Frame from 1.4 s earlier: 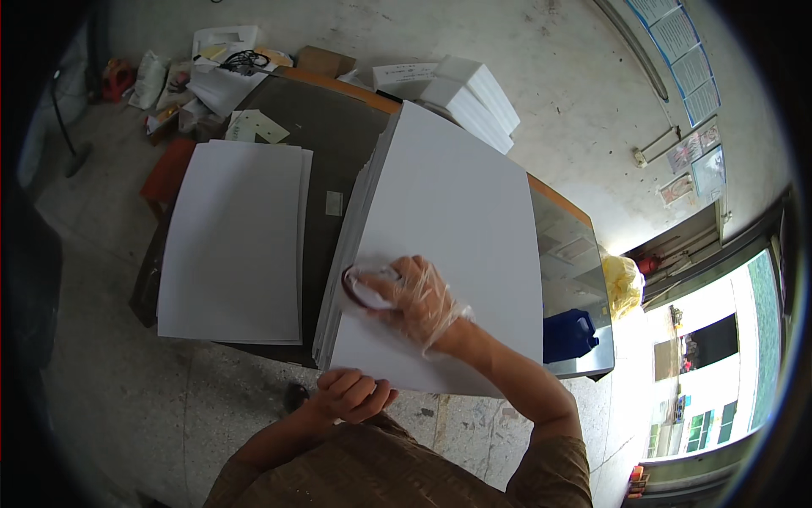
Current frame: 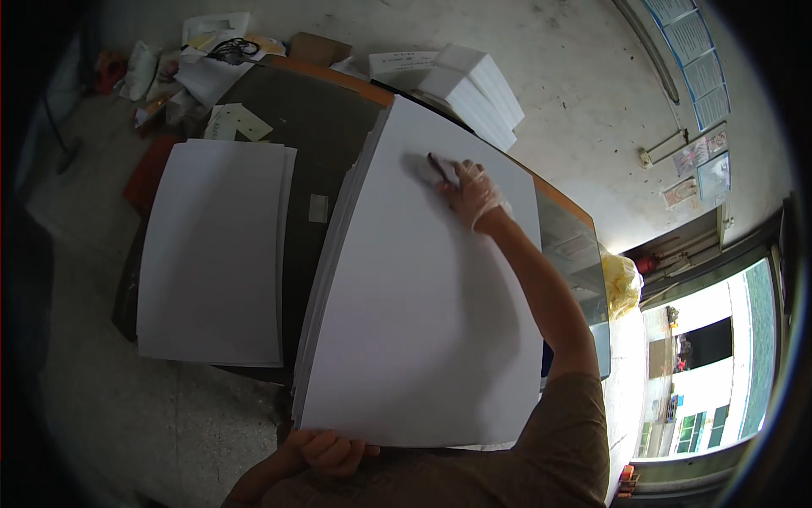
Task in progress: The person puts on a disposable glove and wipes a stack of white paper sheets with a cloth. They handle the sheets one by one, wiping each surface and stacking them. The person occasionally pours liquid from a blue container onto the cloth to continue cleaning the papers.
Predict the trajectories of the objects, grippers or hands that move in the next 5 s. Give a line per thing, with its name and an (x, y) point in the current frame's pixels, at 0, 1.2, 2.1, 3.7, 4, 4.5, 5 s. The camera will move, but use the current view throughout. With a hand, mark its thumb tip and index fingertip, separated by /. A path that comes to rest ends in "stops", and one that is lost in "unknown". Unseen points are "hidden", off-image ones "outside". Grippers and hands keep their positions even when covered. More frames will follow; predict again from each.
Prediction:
grey cloth with dark red trim: (444, 173) (494, 139) (523, 226) (541, 402) (555, 408) (543, 405) (555, 417)
large white paper sheet: (419, 279) (421, 274) (433, 272) (481, 335) (519, 348) (464, 323) (138, 215)
left hand: (375, 454)/(357, 446) (365, 457)/(345, 451) (357, 463)/(339, 452) (316, 413)/(286, 382) (292, 428)/(258, 405) (410, 375)/(414, 349) (142, 338)/(144, 321)
right hand: (440, 185)/(451, 164) (490, 140)/(503, 136) (519, 239)/(524, 216) (543, 407)/(543, 384) (579, 397)/(557, 382) (577, 392)/(548, 377) (588, 410)/(568, 388)

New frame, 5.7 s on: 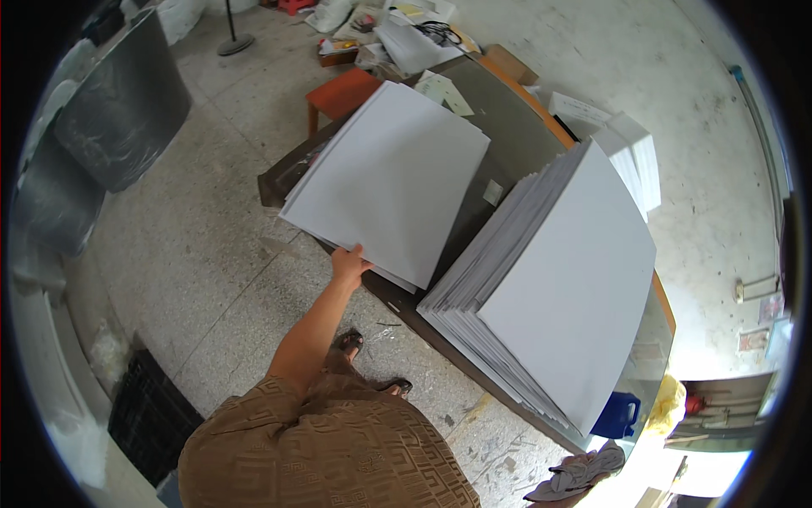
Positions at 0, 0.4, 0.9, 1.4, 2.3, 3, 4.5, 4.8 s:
grey cloth with dark red trim: (580, 472) (557, 483) outside (524, 493) (554, 481) (567, 454) (541, 454) (540, 455)
large white paper sheet: (391, 180) (395, 177) (376, 146) hidden hidden hidden hidden hidden
blue plastic jug: (617, 415) (617, 415) (617, 415) (617, 415) (611, 421) (607, 436) (594, 442) (593, 443)
left hand: (360, 243)/(362, 244) (343, 237)/(339, 238) (310, 199)/(311, 208) (489, 436)/(493, 429) (622, 407)/(629, 412) (610, 435)/(611, 441) (575, 457)/(575, 461) (573, 458)/(572, 461)
right hand: (620, 448)/(615, 429) (579, 486)/(577, 467) outside/(543, 502) (531, 503)/(542, 489) (557, 492)/(565, 481) (571, 462)/(577, 450) (547, 463)/(554, 450) (546, 464)/(553, 450)

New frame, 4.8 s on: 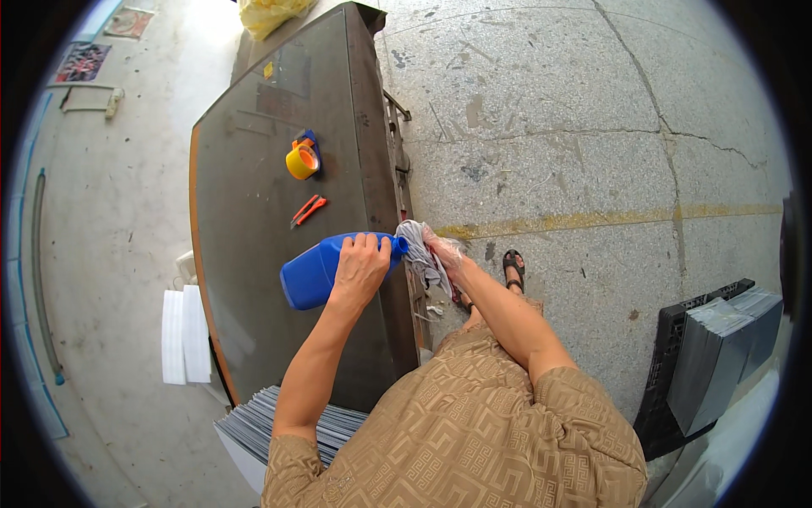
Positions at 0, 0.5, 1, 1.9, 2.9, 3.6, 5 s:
grey cloth with dark red trim: (422, 255) (425, 255) (424, 256) (425, 259) (380, 229) (163, 254) outside
blue plastic jug: (332, 269) (335, 269) (338, 268) (339, 268) (305, 285) (287, 328) (282, 354)
left hand: (377, 256)/(382, 243) (388, 252)/(387, 245) (393, 252)/(390, 248) (395, 254)/(393, 251) (314, 274)/(308, 258) (279, 322)/(261, 318) outside
right hand: (426, 222)/(402, 232) (427, 223)/(405, 233) (428, 223)/(407, 232) (427, 227)/(406, 237) (375, 196)/(357, 213) (127, 245)/(150, 261) outside

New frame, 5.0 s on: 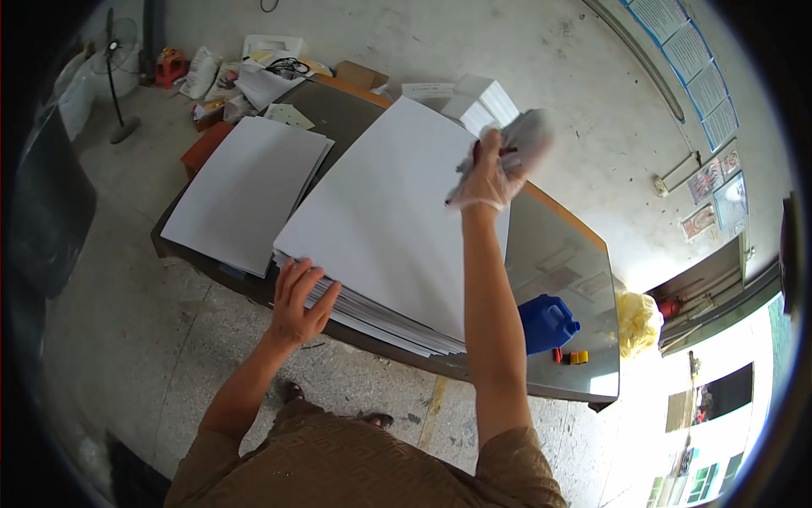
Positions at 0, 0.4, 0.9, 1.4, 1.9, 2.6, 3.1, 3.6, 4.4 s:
grey cloth with dark red trim: (514, 146) (486, 161) (499, 137) (482, 102) (476, 164) (342, 230) (329, 236) (425, 111) (385, 270)
large white paper sheet: (400, 216) (400, 216) (400, 216) (400, 216) (400, 216) (400, 216) (400, 216) (393, 211) (409, 199)
left hand: (328, 295)/(337, 284) (328, 293)/(336, 282) (320, 283)/(323, 270) (316, 280)/(318, 269) (326, 288)/(333, 273) (319, 287)/(326, 278) (324, 291)/(327, 286) (324, 301)/(324, 301) (319, 296)/(312, 297)
right hand: (494, 134)/(539, 138) (498, 139)/(487, 137) (529, 126)/(503, 109) (513, 89)/(481, 73) (510, 126)/(489, 113) (347, 260)/(337, 208) (336, 258)/(319, 221) (420, 116)/(418, 100) (398, 295)/(377, 261)

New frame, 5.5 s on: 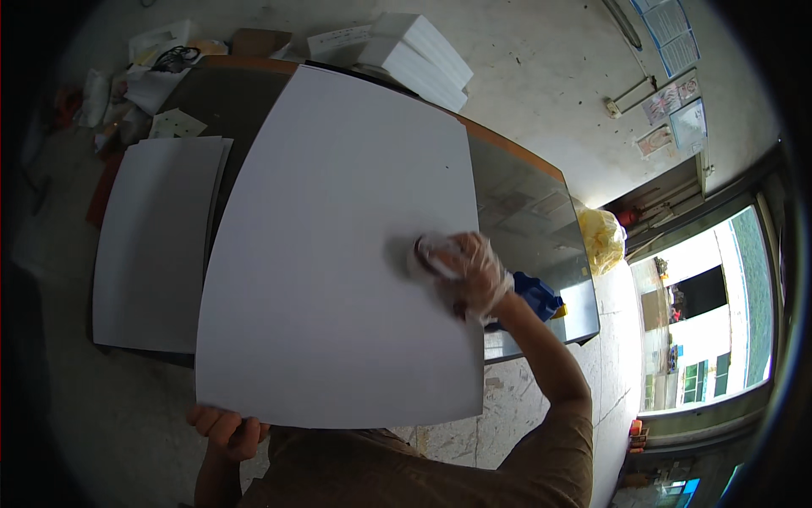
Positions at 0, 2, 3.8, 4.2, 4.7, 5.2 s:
grey cloth with dark red trim: (438, 258) (504, 353) (510, 365) (513, 357) (496, 389) (512, 383)
large white paper sheet: (349, 248) (363, 282) (340, 253) (261, 309) (279, 339) (343, 314)
left hand: (261, 422)/(254, 425) (209, 411)/(179, 399) (292, 392)/(317, 371) (274, 404)/(292, 395) (135, 384)/(123, 363) (170, 373)/(155, 360)
right hand: (436, 281)/(427, 252) (503, 364)/(511, 327) (515, 355)/(530, 333) (548, 345)/(526, 318) (536, 372)/(509, 346) (552, 374)/(528, 348)

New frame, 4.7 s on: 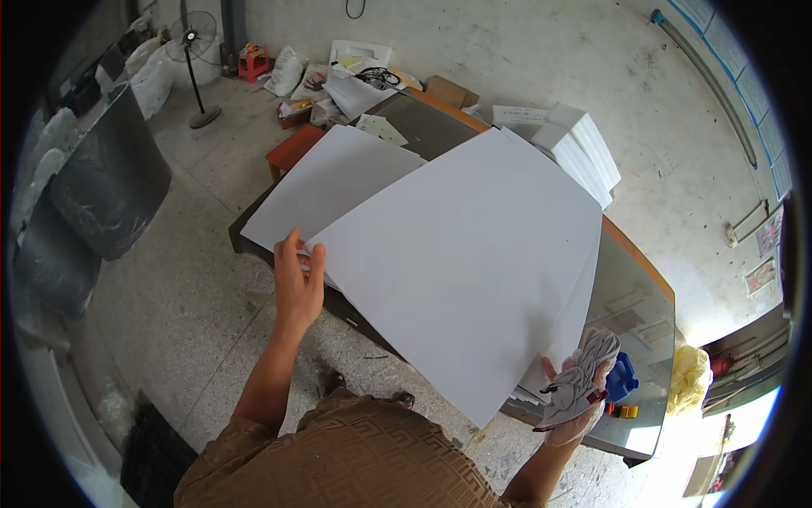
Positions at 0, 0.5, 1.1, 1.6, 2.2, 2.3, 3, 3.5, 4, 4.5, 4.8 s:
grey cloth with dark red trim: (579, 378) (591, 378) (617, 374) (612, 380) (608, 373) (607, 374) (610, 378) (615, 378) (624, 390) (672, 390) (663, 389)
large white paper sheet: (469, 260) (516, 257) (515, 262) (520, 263) (550, 275) (546, 276) (525, 267) (524, 267) (536, 271) (559, 280) (565, 274)
left hand: (321, 248)/(311, 236) (368, 252)/(352, 244) (376, 254)/(379, 272) (397, 282)/(391, 275) (379, 250)/(376, 251) (393, 265)/(387, 238) (413, 333)/(416, 270) (414, 334)/(434, 279) (418, 328)/(439, 271) (423, 328)/(440, 258) (409, 319)/(433, 260)
right hand: (612, 367)/(597, 346) (621, 377)/(609, 355) (638, 385)/(642, 353) (638, 379)/(633, 356) (635, 365)/(622, 345) (632, 376)/(622, 349) (634, 381)/(626, 352) (642, 375)/(629, 349) (654, 373)/(637, 358) (698, 369)/(684, 348) (687, 380)/(676, 351)

